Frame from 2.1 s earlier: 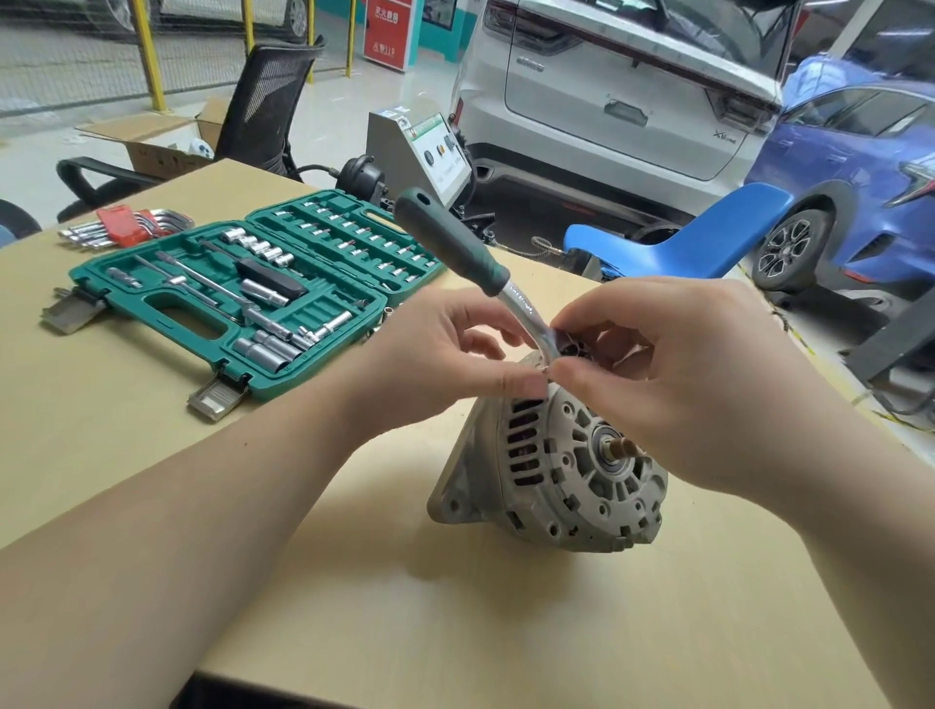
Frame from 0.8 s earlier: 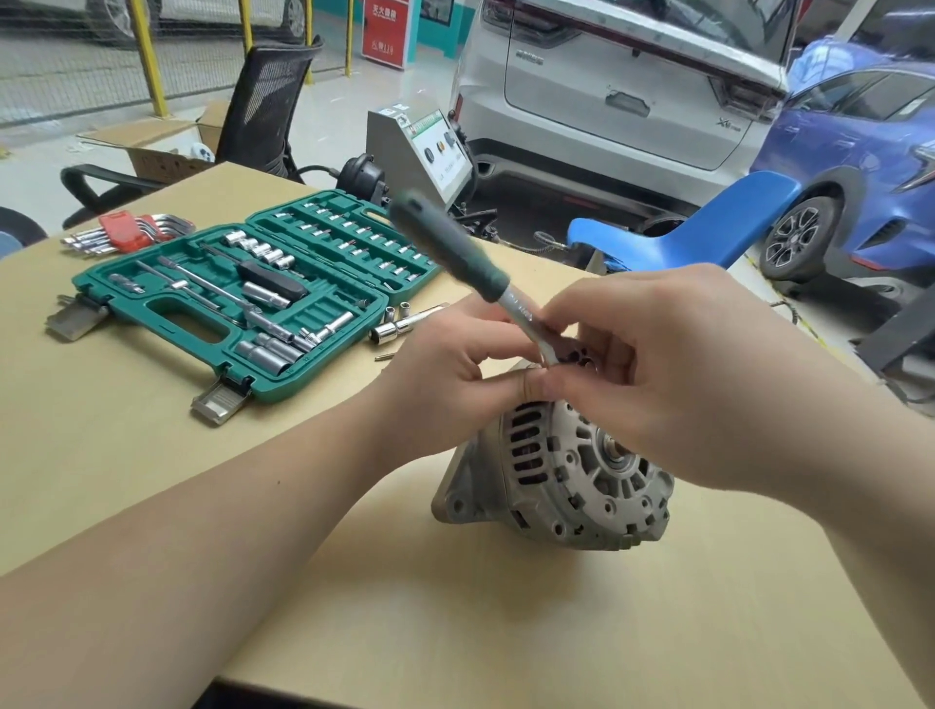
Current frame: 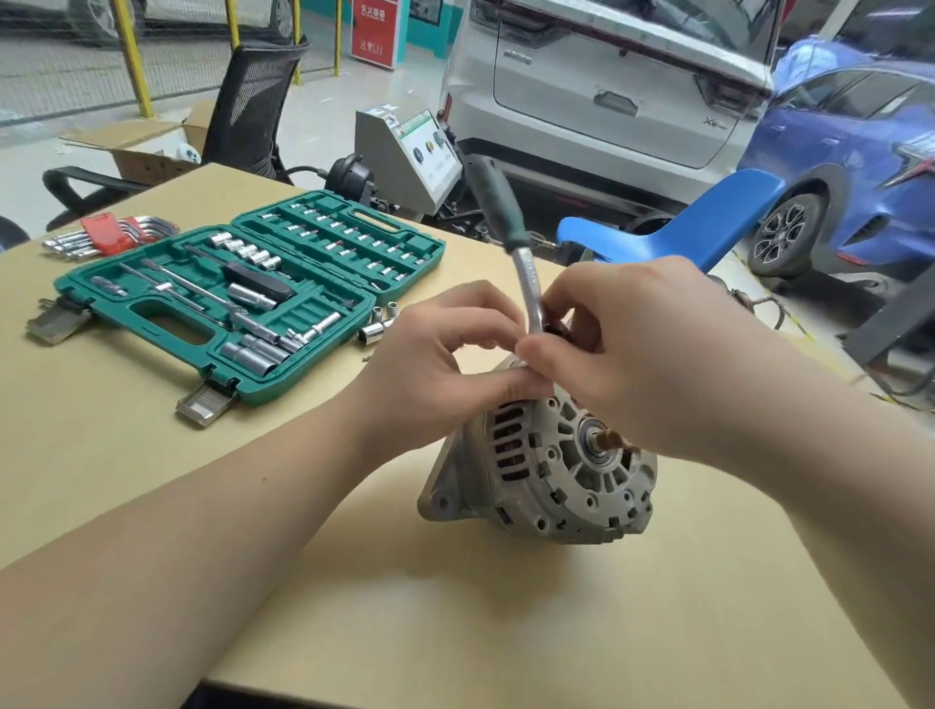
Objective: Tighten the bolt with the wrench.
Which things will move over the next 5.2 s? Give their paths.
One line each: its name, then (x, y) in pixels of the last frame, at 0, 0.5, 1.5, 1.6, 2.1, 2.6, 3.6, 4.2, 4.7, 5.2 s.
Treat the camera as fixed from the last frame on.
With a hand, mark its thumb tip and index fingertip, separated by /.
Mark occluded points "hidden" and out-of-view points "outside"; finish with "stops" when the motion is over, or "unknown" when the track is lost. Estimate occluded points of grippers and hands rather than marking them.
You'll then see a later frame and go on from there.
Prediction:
green-handled ratchet wrench: (517, 246) (501, 247) (449, 292) (443, 351) (467, 423) (449, 363) (455, 403) (459, 276) (455, 262) (473, 250)
left hand: (540, 377)/(535, 353) (537, 372)/(536, 357) (534, 367)/(543, 354) (531, 362)/(543, 364) (528, 368)/(538, 363) (516, 362)/(531, 368) (526, 365)/(525, 351) (526, 365)/(529, 348) (517, 358)/(513, 348) (538, 346)/(536, 343)
right hand: (521, 331)/(539, 329) (523, 344)/(543, 339) (517, 362)/(554, 337) (525, 374)/(549, 346) (535, 388)/(546, 359) (532, 372)/(536, 356) (527, 371)/(556, 333) (509, 355)/(548, 334) (502, 355)/(548, 329) (507, 348)/(553, 333)

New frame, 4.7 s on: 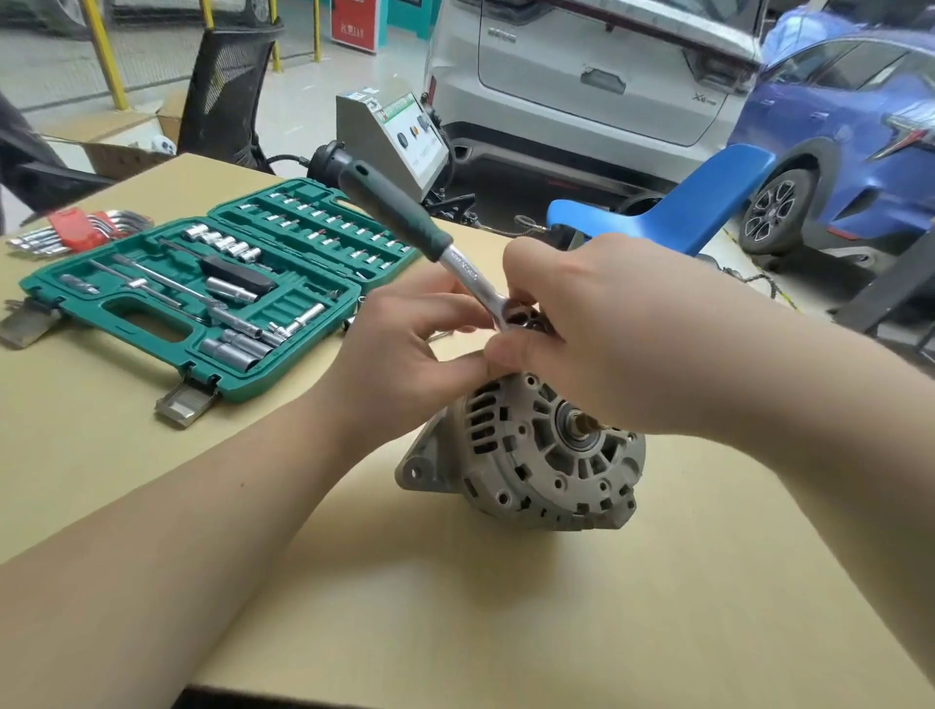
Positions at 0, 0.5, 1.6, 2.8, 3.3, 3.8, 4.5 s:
green-handled ratchet wrench: (435, 244) (454, 231) (487, 219) (553, 319) (414, 271) (409, 335) (437, 258)
left hand: (506, 343)/(502, 333) (526, 330)/(524, 327) (519, 347)/(520, 338) (513, 347)/(515, 333) (504, 343)/(509, 349) (519, 341)/(508, 333) (518, 342)/(521, 328)
right hand: (489, 340)/(536, 312) (494, 333)/(541, 316) (483, 318)/(557, 309) (514, 348)/(526, 304) (506, 355)/(497, 354) (484, 349)/(514, 319) (517, 325)/(548, 302)

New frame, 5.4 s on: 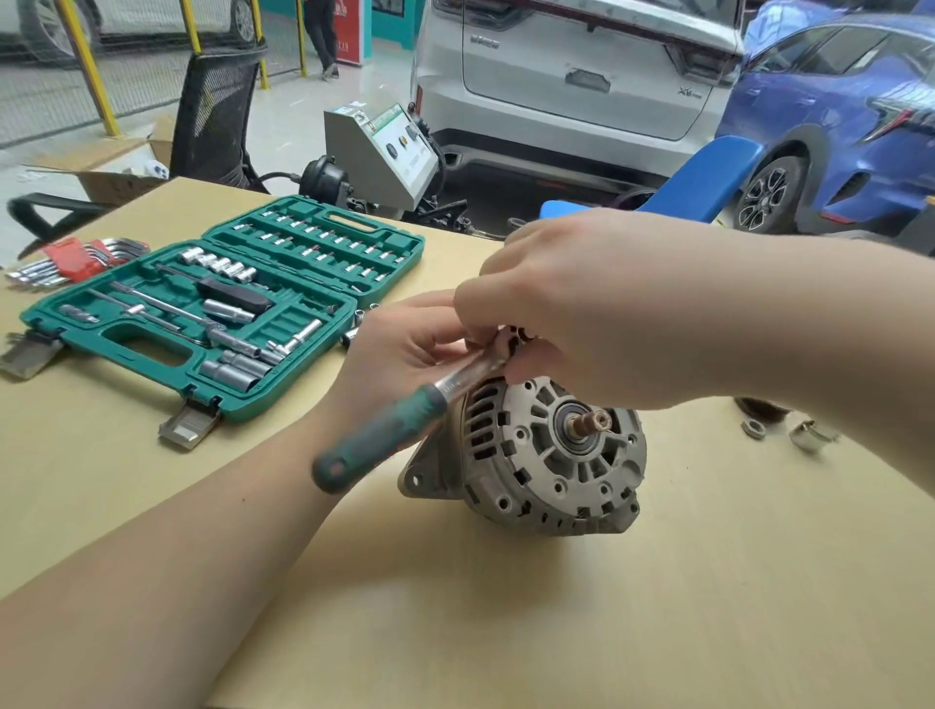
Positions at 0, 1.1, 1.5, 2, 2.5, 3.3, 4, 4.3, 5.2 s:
green-handled ratchet wrench: (424, 405) (421, 257) (413, 301) (418, 380) (400, 327) (413, 391) (392, 294) (416, 256) (389, 308)
left hand: (510, 357)/(513, 360) (513, 362)/(513, 342) (488, 351)/(503, 338) (508, 344)/(504, 358) (499, 346)/(508, 344) stops
right hand: (496, 361)/(491, 338) (505, 320)/(511, 310) (494, 320)/(496, 303) (496, 339)/(486, 323) (503, 319)/(485, 299) (502, 344)/(487, 323) (493, 319)/(505, 296) (500, 310)/(528, 289) (484, 333)/(509, 313)

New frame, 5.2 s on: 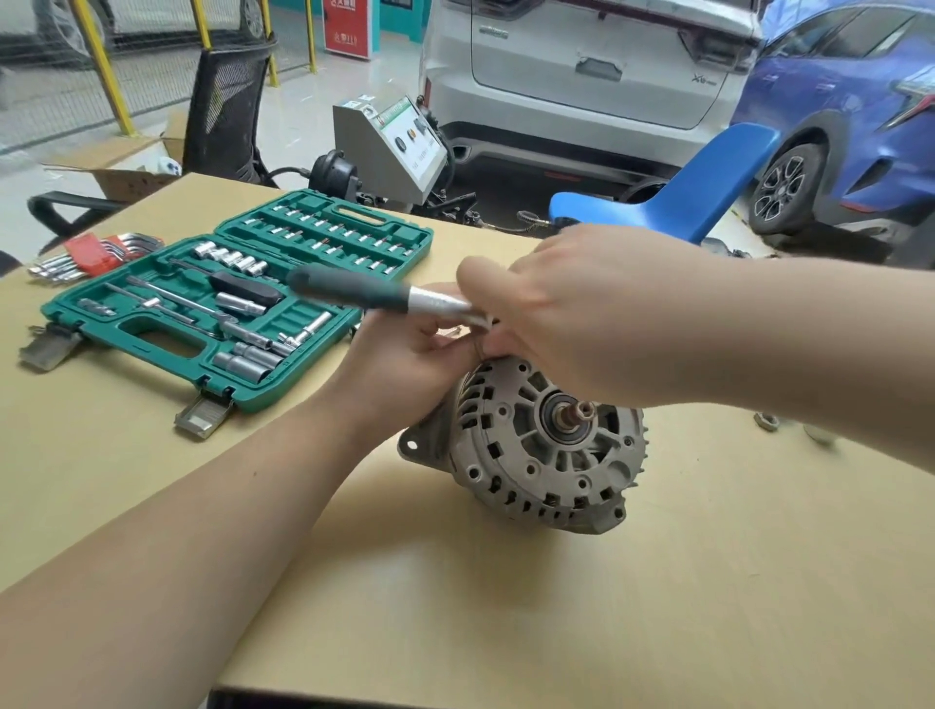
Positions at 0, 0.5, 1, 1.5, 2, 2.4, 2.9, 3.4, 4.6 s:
green-handled ratchet wrench: (397, 297) (403, 341) (469, 223) (441, 233) (402, 289) (400, 308) (434, 241) (414, 272) (475, 237)
grey metal alternator: (529, 425) (532, 423) (532, 423) (532, 424) (532, 424) (532, 425) (533, 425) (533, 426) (550, 421)
left hand: (505, 328)/(519, 328) (508, 337)/(526, 345) (505, 335)/(518, 319) (511, 334)/(517, 323) (509, 333)/(516, 336) (492, 331)/(504, 345) (499, 331)/(508, 320) (503, 332)/(521, 328) (531, 375)/(532, 324)
right hand: (492, 322)/(517, 300) (505, 321)/(517, 307) (487, 280)/(538, 282) (479, 296)/(537, 279) (480, 312)/(518, 281) (482, 325)/(519, 286) (481, 295)/(536, 287) (483, 291)/(543, 282) (496, 290)/(453, 250)

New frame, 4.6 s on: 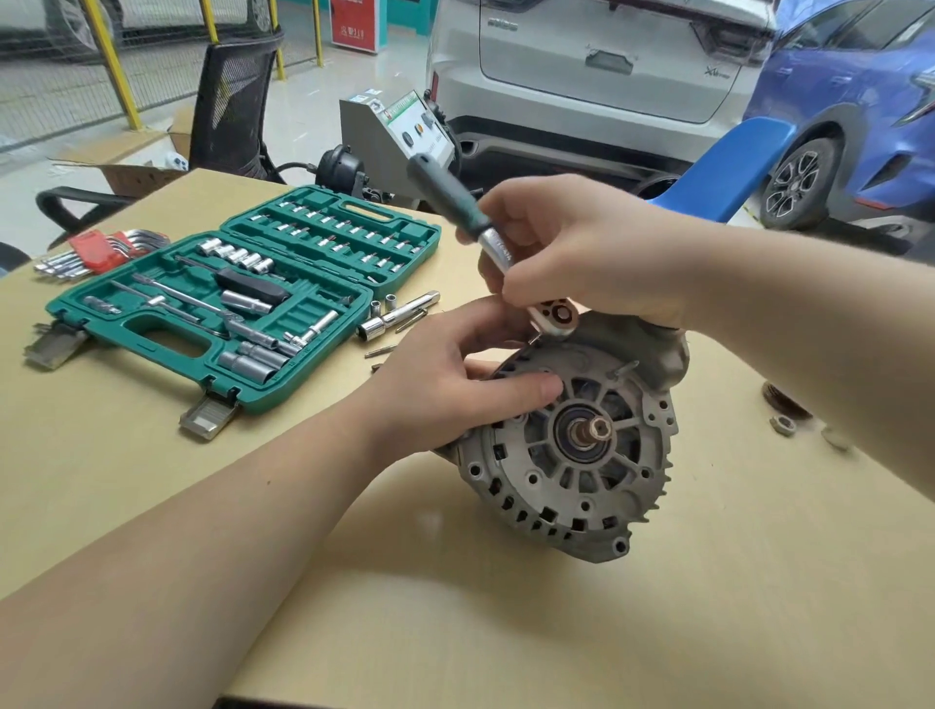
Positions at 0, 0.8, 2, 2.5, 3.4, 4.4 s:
green-handled ratchet wrench: (486, 237) (456, 266) (454, 282) (507, 237) (450, 286) (527, 242)
left hand: (543, 380)/(544, 326) (567, 346)/(574, 304) (590, 383)/(575, 341) (569, 378)/(574, 341) (571, 374)/(573, 349) (569, 359)/(575, 333)
right hand: (508, 292)/(463, 250) (404, 217)/(374, 179) (370, 246)/(330, 234) (458, 165)/(436, 151) (373, 243)/(334, 234) (503, 149)/(481, 158)

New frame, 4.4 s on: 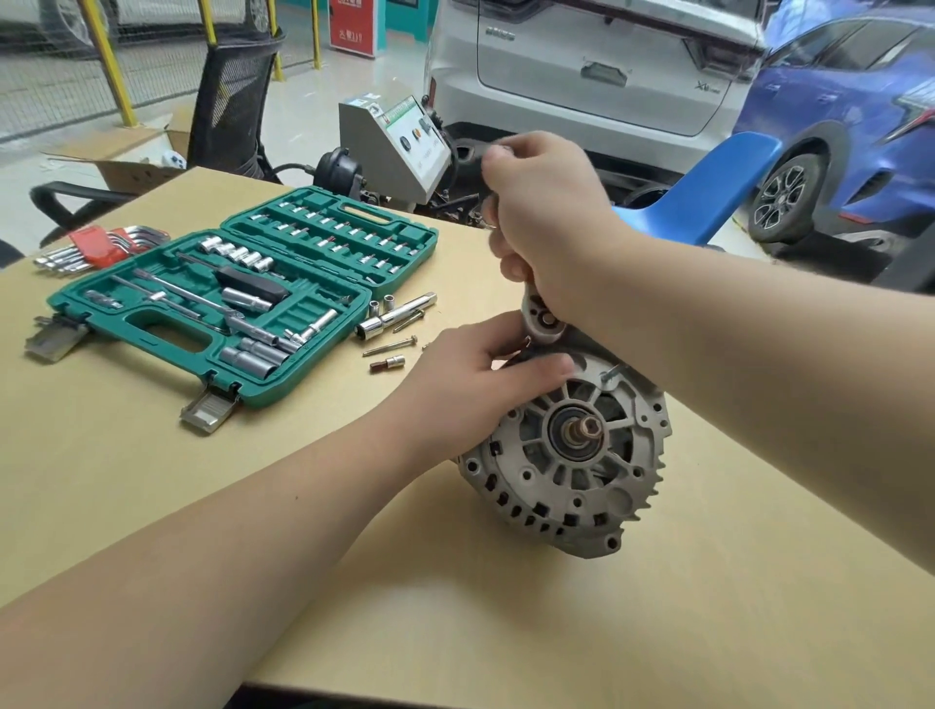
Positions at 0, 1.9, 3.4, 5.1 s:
green-handled ratchet wrench: (523, 246) (470, 281) (461, 302) (440, 316)
grey metal alternator: (561, 430) (570, 435) stops
left hand: (563, 357)/(568, 333) (557, 359)/(562, 341) (560, 354)/(553, 359) (562, 363)/(543, 346)
right hand: (502, 156)/(481, 164) (385, 241)/(379, 234) (376, 291)/(357, 282) (361, 275)/(341, 269)

